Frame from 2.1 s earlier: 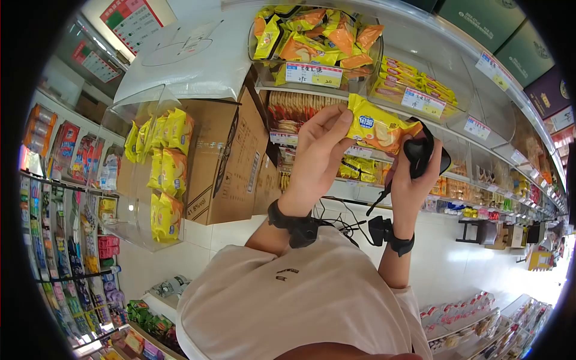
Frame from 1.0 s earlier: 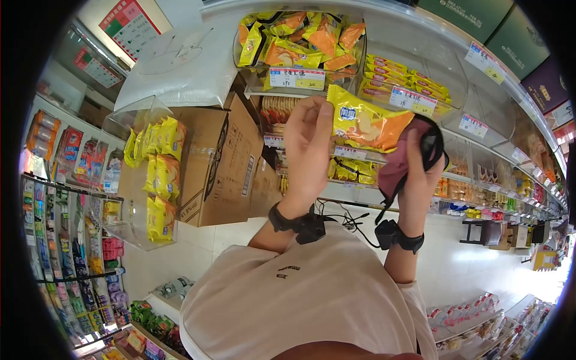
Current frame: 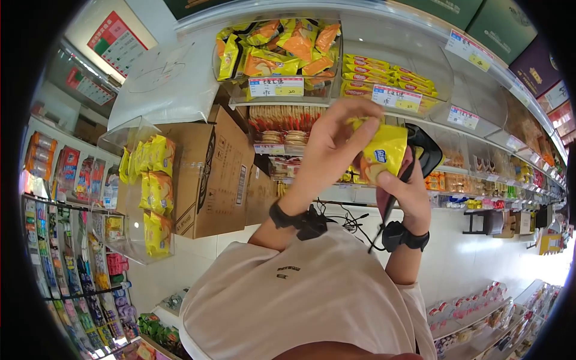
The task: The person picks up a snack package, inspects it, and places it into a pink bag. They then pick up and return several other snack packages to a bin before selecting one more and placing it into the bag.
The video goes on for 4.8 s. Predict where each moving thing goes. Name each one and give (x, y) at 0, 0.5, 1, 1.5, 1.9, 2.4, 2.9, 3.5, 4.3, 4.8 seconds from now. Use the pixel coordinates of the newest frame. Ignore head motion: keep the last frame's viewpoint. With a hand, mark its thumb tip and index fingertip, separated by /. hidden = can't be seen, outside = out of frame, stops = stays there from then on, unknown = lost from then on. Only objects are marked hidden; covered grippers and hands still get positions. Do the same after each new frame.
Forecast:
pink and dark gray cloth: (399, 180) (404, 137) (372, 161) (372, 158) (348, 158) (364, 149) (375, 151) (362, 159) (355, 199) (332, 267)
yellow and orange snack package: (381, 149) (374, 123) (354, 115) (362, 110) (352, 110) (341, 88) (303, 44) (284, 30) hidden hidden
left hand: (376, 127)/(376, 111) (372, 123)/(371, 99) (333, 98)/(352, 90) (344, 89)/(358, 92) (348, 86)/(356, 93) (346, 110)/(322, 62) (312, 60)/(288, 43) (313, 41)/(297, 26) (321, 44)/(309, 32) (253, 262)/(247, 246)
right hand: (374, 176)/(375, 136) (401, 145)/(406, 115) (363, 134)/(357, 129) (354, 147)/(365, 129) (329, 145)/(344, 128) (348, 135)/(353, 124) (370, 142)/(381, 134) (357, 151)/(367, 142) (357, 189)/(363, 179) (351, 257)/(340, 237)

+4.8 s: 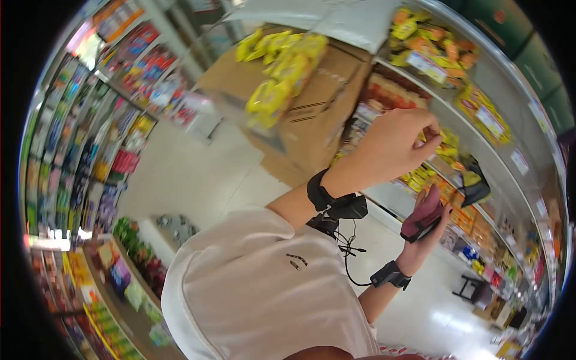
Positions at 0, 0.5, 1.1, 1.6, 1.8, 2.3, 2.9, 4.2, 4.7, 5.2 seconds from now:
pink and dark gray cloth: (423, 214) (395, 196) (348, 168) (388, 192) (404, 203) (423, 218) (457, 184) (442, 101) (445, 113) (448, 122)
yellow and orange snack package: (259, 96) (259, 96) (261, 94) (259, 88) (240, 60) (414, 185) (435, 161) (429, 85) (424, 89) (432, 97)
left hand: (437, 142)/(432, 131) (248, 71)/(249, 66) (257, 88)/(254, 87) (255, 90)/(261, 68) (235, 63)/(232, 41) (412, 185)/(426, 160) (442, 172)/(444, 148) (442, 77)/(439, 60) (413, 65)/(440, 70) (445, 91)/(445, 77)
right hand: (448, 205)/(439, 190) (412, 188)/(418, 178) (362, 157)/(373, 147) (409, 186)/(419, 175) (422, 200)/(430, 193) (445, 211)/(439, 195) (453, 175)/(459, 168) (449, 100)/(445, 93) (441, 104)/(443, 103) (445, 111)/(449, 111)

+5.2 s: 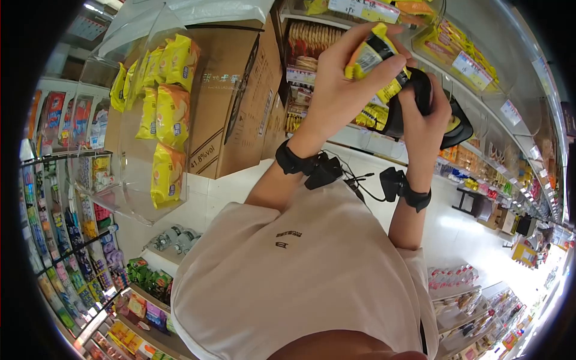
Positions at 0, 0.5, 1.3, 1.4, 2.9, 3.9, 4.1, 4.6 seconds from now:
pink and dark gray cloth: (409, 101) (412, 113) (403, 105) (405, 108) (458, 95) (451, 123) (436, 125) (438, 169)
yellow and orange snack package: (378, 65) (380, 65) (377, 70) (380, 73) (439, 53) outside hidden hidden
left hand: (402, 65)/(398, 32) (383, 48)/(385, 26) (397, 67)/(391, 43) (400, 71)/(393, 45) (434, 59)/(426, 19) (429, 12)/outside (421, 12)/outside (389, 111)/(392, 113)
right hand: (403, 85)/(410, 80) (426, 95)/(417, 85) (412, 83)/(407, 77) (412, 86)/(407, 80) (460, 86)/(461, 75) (468, 117)/(464, 103) (451, 121)/(452, 107) (450, 184)/(451, 157)

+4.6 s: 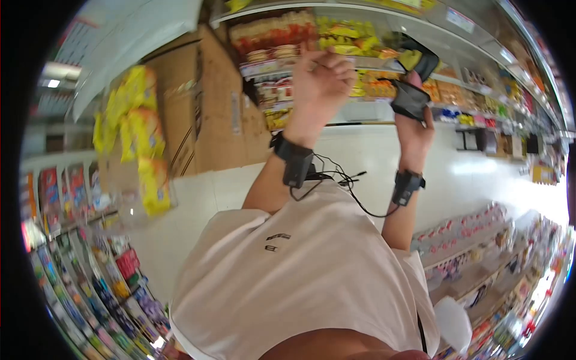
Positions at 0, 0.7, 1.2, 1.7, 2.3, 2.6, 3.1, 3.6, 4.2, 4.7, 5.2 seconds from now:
pink and dark gray cloth: (410, 96) (385, 168) (308, 158) (279, 162) (245, 187) (237, 225) (413, 252) (445, 170) (410, 51) (407, 43) (394, 31)
yellow and orange snack package: (127, 138) (127, 138) (127, 138) (125, 135) (72, 183) (190, 224) (360, 220) (395, 141) (357, 32) (370, 17) (355, 6)
left hand: (324, 52)/(328, 52) (235, 214)/(237, 221) (76, 259)/(74, 253) (124, 177)/(125, 158) (69, 228)/(49, 222) (150, 297)/(107, 270) (329, 289)/(338, 237) (374, 156)/(370, 136) (312, 17)/(316, 14) outside outside
right hand: (429, 107)/(417, 80) (404, 177)/(397, 150) (333, 170)/(323, 131) (306, 180)/(301, 134) (271, 202)/(265, 158) (259, 265)/(245, 202) (393, 257)/(415, 227) (430, 165)/(442, 148) (407, 38)/(404, 28) (396, 35)/(400, 20) (377, 24)/(383, 10)

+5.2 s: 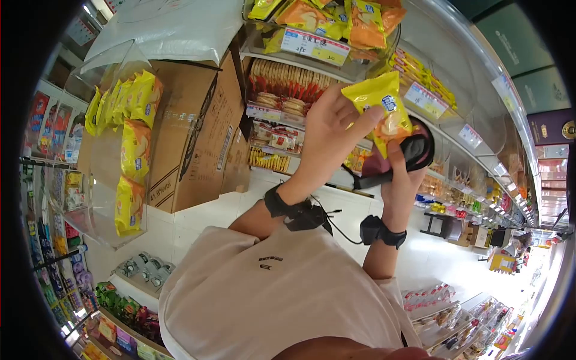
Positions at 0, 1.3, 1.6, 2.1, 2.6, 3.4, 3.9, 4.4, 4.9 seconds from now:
pink and dark gray cloth: (405, 151) (392, 125) (384, 122) (370, 124) (380, 124) (351, 138) (353, 154) (380, 151) (399, 136)
yellow and orange snack package: (383, 110) (358, 123) (349, 124) (328, 111) (328, 112) (333, 100) (337, 119) (351, 130) (350, 142)
left hand: (380, 113)/(369, 89) (368, 156)/(354, 98) (353, 151)/(349, 91) (330, 130)/(333, 79) (327, 132)/(325, 87) (314, 109)/(307, 78) (327, 116)/(322, 103) (354, 142)/(363, 98) (359, 156)/(357, 125)
right hand: (394, 141)/(406, 124) (369, 150)/(402, 126) (359, 150)/(400, 122) (336, 144)/(362, 102) (390, 138)/(396, 110) (340, 131)/(352, 100) (342, 139)/(343, 123) (390, 131)/(393, 108) (406, 135)/(408, 120)

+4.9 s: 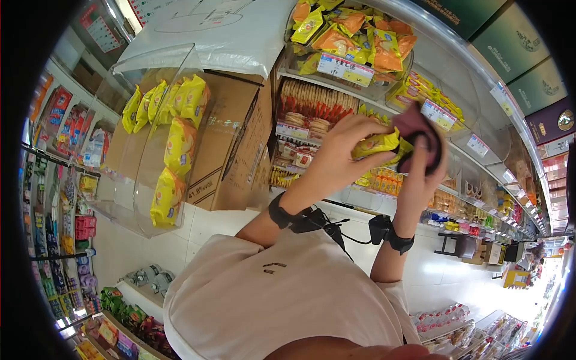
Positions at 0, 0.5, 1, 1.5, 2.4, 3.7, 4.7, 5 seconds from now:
pink and dark gray cloth: (419, 139) (406, 148) (420, 138) (376, 167) (381, 154) (412, 135) (374, 164) (422, 135)
yellow and orange snack package: (380, 147) (378, 142) (397, 139) (376, 123) (361, 133) (351, 145) (347, 150) (352, 129)
left hand: (388, 157)/(386, 131) (384, 153)/(381, 129) (393, 141)/(390, 120) (390, 134)/(373, 96) (369, 113)/(369, 111) (356, 115)/(376, 126) (354, 128)/(370, 139) (347, 108)/(362, 111)
right hand: (424, 138)/(424, 127) (395, 138)/(405, 134) (434, 152)/(420, 135) (395, 146)/(378, 128) (411, 144)/(395, 129) (413, 154)/(421, 139) (384, 150)/(383, 140) (429, 146)/(428, 135)

